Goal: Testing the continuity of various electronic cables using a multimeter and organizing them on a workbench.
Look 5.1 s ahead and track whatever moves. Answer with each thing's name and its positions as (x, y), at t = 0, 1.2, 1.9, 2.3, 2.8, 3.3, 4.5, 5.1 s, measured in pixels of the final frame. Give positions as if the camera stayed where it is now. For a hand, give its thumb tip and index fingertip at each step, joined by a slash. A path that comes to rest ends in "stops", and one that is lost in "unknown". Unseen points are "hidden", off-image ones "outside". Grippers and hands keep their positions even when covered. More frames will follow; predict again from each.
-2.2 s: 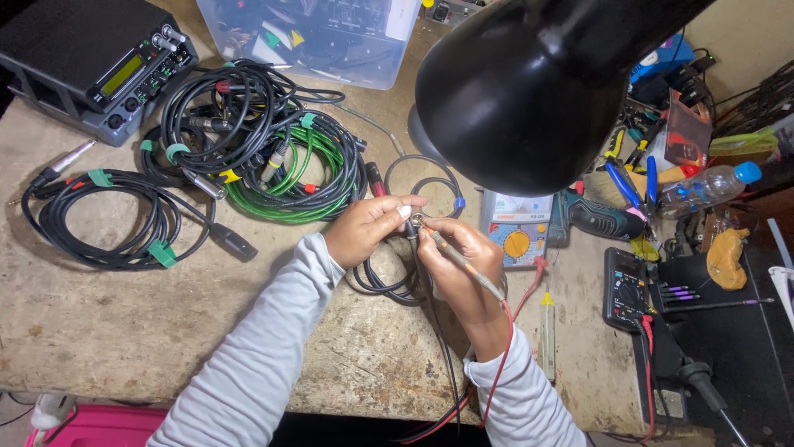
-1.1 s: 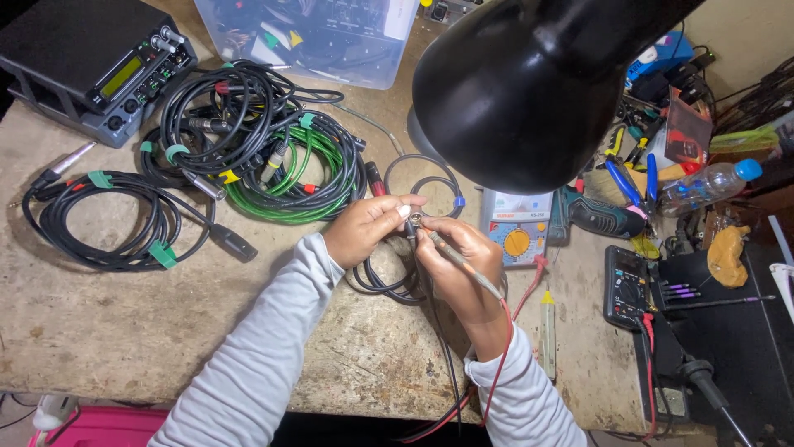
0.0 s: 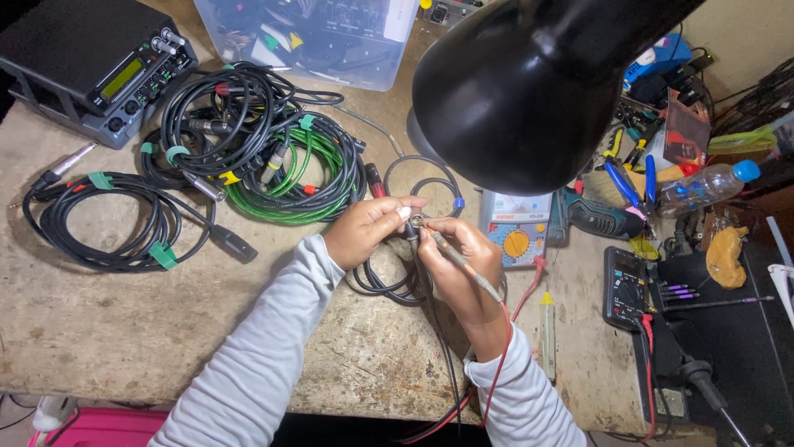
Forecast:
multimeter probe with red lead: (465, 267) (463, 265) (464, 267) (463, 280) (480, 252) (544, 245) (442, 241) (445, 243)
multimeter probe with black lead: (417, 256) (415, 254) (416, 256) (417, 257) (457, 241) (518, 219) (436, 217) (439, 215)
short black cable with silver plugs and red bands: (388, 274) (388, 274) (388, 274) (389, 275) (392, 265) (391, 300) (343, 342) (343, 342)
short black cable with black XLR plug: (115, 217) (115, 217) (115, 217) (115, 217) (115, 217) (115, 217) (134, 225) (107, 202)
left hand: (406, 213)/(400, 235) (406, 212)/(400, 234) (406, 212)/(400, 234) (403, 205)/(400, 230) (372, 186)/(368, 192) (374, 273)/(372, 251) (152, 252)/(115, 221) (42, 158)/(47, 185)
right hand: (428, 233)/(428, 226) (423, 233)/(421, 229) (423, 233)/(422, 230) (437, 223)/(429, 215) (454, 218)/(462, 206) (521, 200)/(529, 188) (427, 224)/(439, 208) (429, 226)/(439, 213)

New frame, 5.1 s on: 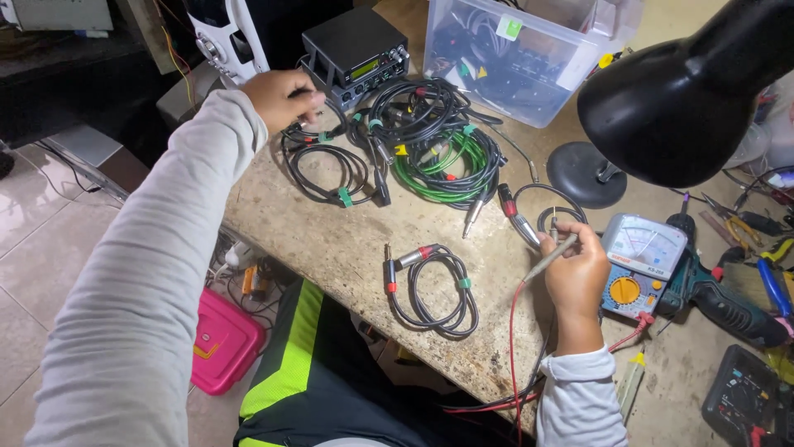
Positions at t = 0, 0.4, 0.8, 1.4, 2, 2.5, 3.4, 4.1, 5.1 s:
multimeter probe with red lead: (550, 257) (555, 257) (571, 255) (499, 264) (485, 260) (537, 270) (542, 352) (603, 281) (608, 294)
multimeter probe with black lead: (553, 231) (557, 232) (556, 237) hidden hidden hidden hidden (586, 236) (592, 232)
short black cable with black XLR plug: (333, 134) (367, 107) (492, 253) (471, 253) (475, 249) (484, 257) (508, 267) (519, 233) (531, 262)
left hand: (323, 93)/(315, 110) (365, 63)/(363, 75) (479, 278)/(481, 257) (433, 229)/(434, 217) (454, 226)/(456, 217) (456, 225)/(452, 214) (537, 232)/(525, 235) (558, 219)/(512, 222) (558, 216)/(567, 230)
right hand: (541, 237)/(554, 230) (543, 234)/(557, 228) (551, 231)/(562, 224) (485, 250)/(508, 233) (500, 235)/(495, 220) (525, 247)/(535, 230) (543, 321)/(565, 332) (575, 236)/(599, 244) (579, 232)/(600, 250)

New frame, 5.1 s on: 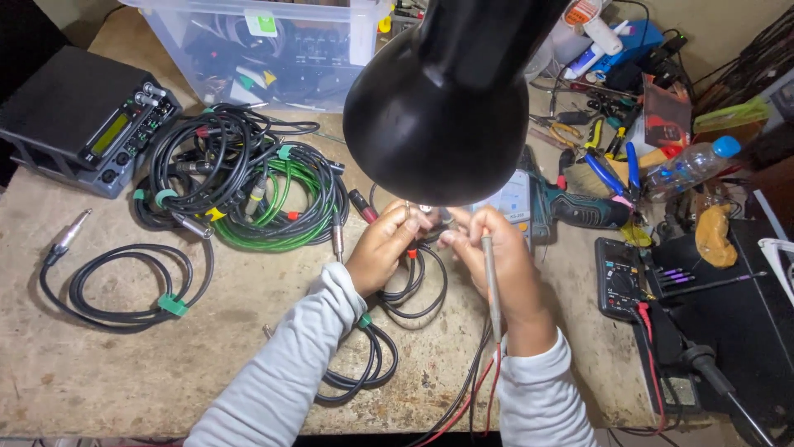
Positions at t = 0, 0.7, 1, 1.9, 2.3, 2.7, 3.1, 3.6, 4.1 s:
multimeter probe with red lead: (491, 283) (550, 285) (504, 269) (471, 267) (460, 262) (459, 275) (455, 291) stops
multimeter probe with black lead: (452, 226) (455, 257) (441, 262) (422, 247) (420, 251) (405, 242) (410, 250) stops
short black cable with black XLR plug: (413, 279) (414, 286) (399, 286) (392, 279) (391, 278) (388, 276) (385, 279) stops
left hand: (415, 219)/(431, 226) (417, 231)/(427, 252) (402, 229)/(415, 253) (369, 206)/(381, 239) (376, 206)/(396, 230) (362, 200)/(382, 219) (363, 201)/(377, 228) (358, 204)/(369, 234) (359, 203)/(370, 236)
right hand: (440, 231)/(466, 242) (489, 222)/(481, 220) (465, 214)/(461, 215) (422, 245)/(434, 218) (414, 236)/(438, 202) (422, 250)/(434, 228) (414, 258)/(425, 243) (416, 260)/(425, 246) (419, 262)/(429, 249)

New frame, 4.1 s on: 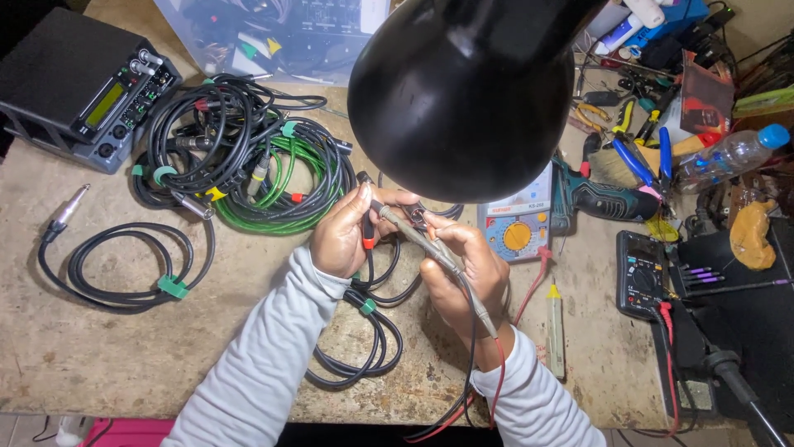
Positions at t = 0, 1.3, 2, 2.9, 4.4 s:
left hand: (365, 185)/(376, 221) (371, 185)/(394, 184) (379, 187)/(396, 211) stops

